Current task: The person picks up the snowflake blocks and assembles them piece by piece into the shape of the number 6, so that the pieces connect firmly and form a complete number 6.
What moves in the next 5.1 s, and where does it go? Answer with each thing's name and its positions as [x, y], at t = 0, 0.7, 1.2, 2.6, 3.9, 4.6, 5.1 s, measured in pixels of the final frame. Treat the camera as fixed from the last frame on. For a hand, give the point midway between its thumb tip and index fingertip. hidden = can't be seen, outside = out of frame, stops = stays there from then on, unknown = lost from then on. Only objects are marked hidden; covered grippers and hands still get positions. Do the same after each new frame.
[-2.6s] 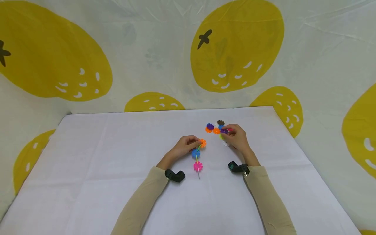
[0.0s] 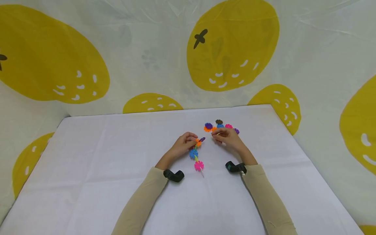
multicolored chain of snowflake blocks: [193, 154] [194, 155] [194, 156] [194, 156] [194, 156] [195, 160] [196, 164]
purple snowflake block: [203, 140] [203, 140] [203, 140] [203, 141] [203, 141] [199, 142] [197, 145]
white snowflake block: [224, 142] [224, 142] [223, 142] [209, 137] [207, 139] [203, 140] [201, 141]
right hand: [217, 136] [228, 141] [226, 141] [214, 135] [211, 137] [208, 137] [207, 139]

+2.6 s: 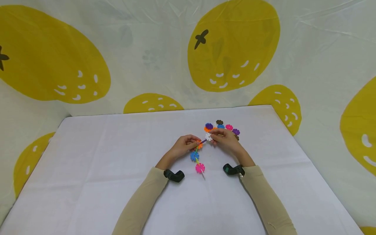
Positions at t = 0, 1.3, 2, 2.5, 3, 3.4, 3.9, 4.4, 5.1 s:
multicolored chain of snowflake blocks: [194, 157] [194, 157] [195, 161] [196, 164] stops
purple snowflake block: [204, 141] [203, 141] [200, 143] [198, 146] stops
white snowflake block: [209, 137] [208, 139] [203, 140] [202, 142] stops
yellow-green snowflake block: [221, 136] [221, 136] [221, 136] [221, 136] [221, 136] [221, 136] [221, 136] [220, 138] [212, 139]
right hand: [214, 135] [212, 137] [209, 137] [208, 139] [219, 134] [229, 134] [226, 137] [225, 140] [217, 139]

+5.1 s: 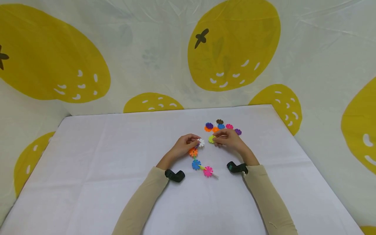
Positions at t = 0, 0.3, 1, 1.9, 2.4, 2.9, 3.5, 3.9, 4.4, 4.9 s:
yellow-green snowflake block: [212, 139] [208, 141] [207, 142] [205, 144] [204, 144] [203, 140] stops
white snowflake block: hidden hidden hidden hidden hidden hidden [229, 139] [228, 139] [226, 141] [214, 140]
right hand: [218, 139] [214, 141] [213, 144] [210, 146] [211, 146] [224, 139] [232, 140] [232, 140] [230, 138] [220, 138]

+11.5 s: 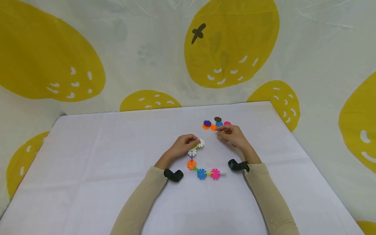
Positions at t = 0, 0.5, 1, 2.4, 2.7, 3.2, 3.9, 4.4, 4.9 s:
yellow-green snowflake block: [229, 129] [229, 129] [230, 129] [211, 137] [209, 141] [206, 142] [204, 143] [202, 141] [201, 139]
right hand: [221, 132] [230, 130] [234, 130] [218, 136] [215, 140] [213, 142] [210, 144] [215, 138] [226, 133]

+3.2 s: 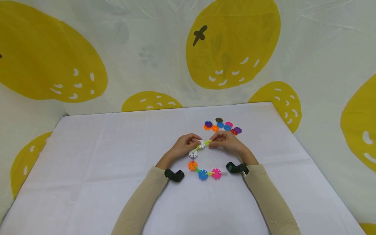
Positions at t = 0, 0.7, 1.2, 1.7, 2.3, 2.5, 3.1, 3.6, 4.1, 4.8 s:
yellow-green snowflake block: [207, 143] [205, 144] [204, 142] [203, 140] [201, 139] [200, 138] [201, 139] [201, 140] stops
brown snowflake block: hidden hidden hidden hidden [230, 137] [230, 137] [228, 137] [222, 136] [213, 138] [208, 138]
right hand: [214, 143] [211, 145] [216, 139] [227, 134] [235, 138] [235, 138] [234, 137] [227, 134] [218, 136] [214, 137]

